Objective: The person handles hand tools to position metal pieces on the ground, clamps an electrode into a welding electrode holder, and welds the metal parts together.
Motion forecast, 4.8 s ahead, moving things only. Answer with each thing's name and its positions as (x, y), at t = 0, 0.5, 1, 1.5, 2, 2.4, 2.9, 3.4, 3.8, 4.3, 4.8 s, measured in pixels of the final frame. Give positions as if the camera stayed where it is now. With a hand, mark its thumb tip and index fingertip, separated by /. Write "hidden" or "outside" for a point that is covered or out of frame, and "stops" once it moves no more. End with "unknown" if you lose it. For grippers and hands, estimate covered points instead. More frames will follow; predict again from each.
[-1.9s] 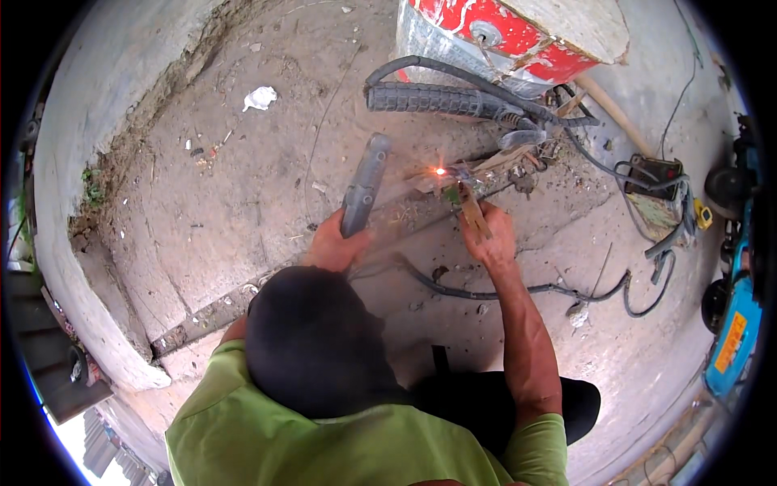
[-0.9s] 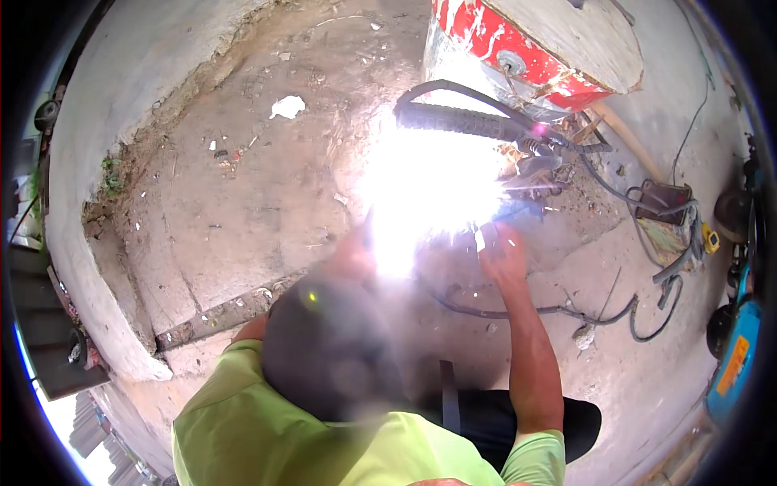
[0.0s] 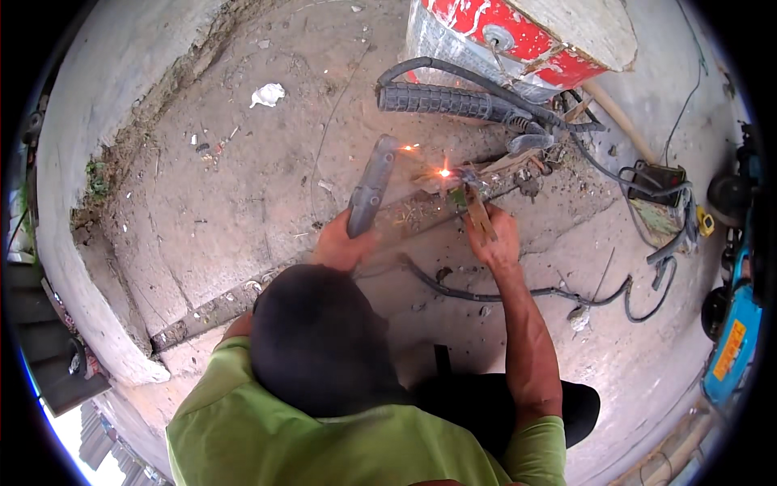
grey welding electrode holder: (370, 187) (376, 187) (386, 189) (370, 186) (373, 188) (368, 195) (370, 192) (372, 189) (374, 189) (363, 202) (364, 181)
left hand: (377, 236)/(367, 225) (377, 234)/(369, 224) (385, 235)/(377, 219) (373, 233)/(364, 227) (376, 235)/(367, 223) (377, 233)/(367, 221) (387, 234)/(383, 219) (375, 234)/(365, 225) (378, 238)/(368, 225) (382, 234)/(374, 223) (370, 226)/(361, 222)

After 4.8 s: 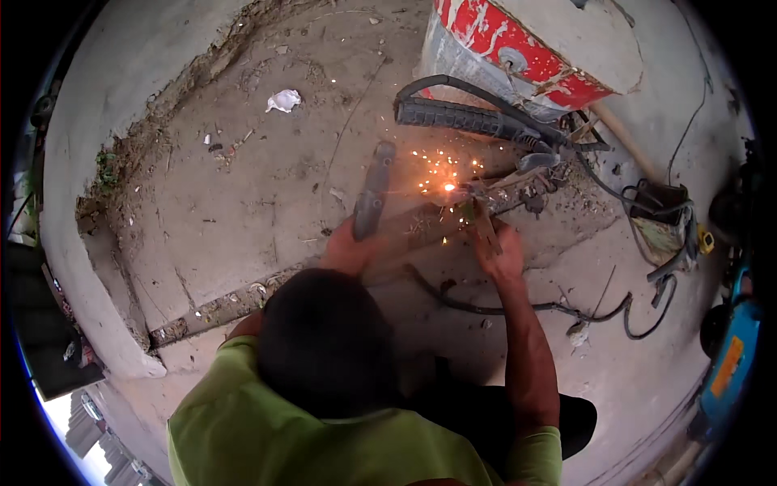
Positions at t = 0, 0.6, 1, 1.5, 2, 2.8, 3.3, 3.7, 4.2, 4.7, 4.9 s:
grey welding electrode holder: (374, 192) (345, 203) (324, 207) (334, 195) (323, 192) (364, 217) (379, 224) (383, 230) (392, 237) stops
metal try square with brown handle: (484, 227) (483, 232) (471, 240) (485, 310) stops
rusty metal plate assembly with handlebar grip and lever: (523, 134) (523, 134) (523, 134) (523, 134) (545, 137) (553, 207) (559, 235) (554, 234) (556, 241) stops
left hand: (378, 236)/(369, 232) (359, 238)/(353, 239) (338, 242)/(333, 241) (343, 234)/(339, 231) (330, 239)/(326, 234) (363, 264)/(357, 249) (370, 271)/(364, 253) (375, 274)/(366, 254) (380, 274)/(365, 258) (381, 276)/(370, 250) (382, 275)/(370, 249)
right hand: (475, 230)/(483, 230) (476, 226)/(485, 229) (478, 238)/(489, 241) (531, 231)/(543, 236) (555, 157)/(569, 175) (551, 220)/(553, 215) (582, 233)/(572, 221) (577, 231)/(568, 221) (580, 235)/(569, 228) (569, 239)/(566, 227) (566, 239)/(563, 227)

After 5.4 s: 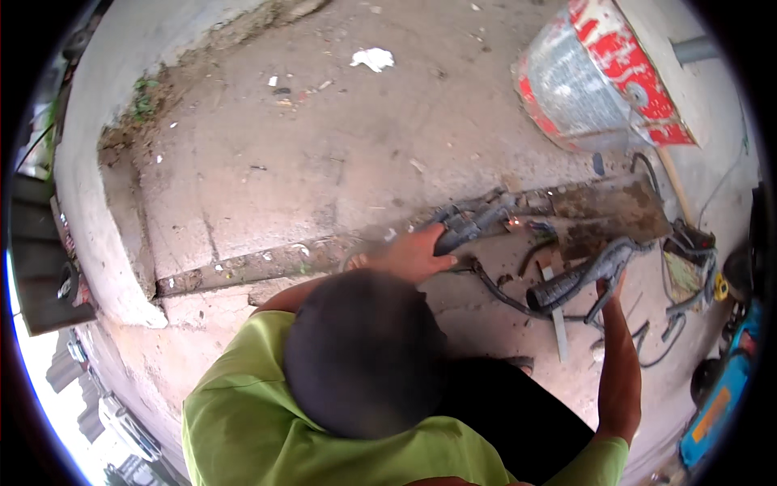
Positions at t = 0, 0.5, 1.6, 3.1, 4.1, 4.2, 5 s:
right hand: (618, 262)/(611, 249) (611, 255)/(606, 250) (610, 254)/(605, 244) (613, 255)/(606, 248) (596, 256)/(600, 248) (598, 255)/(600, 246) (609, 251)/(601, 243)

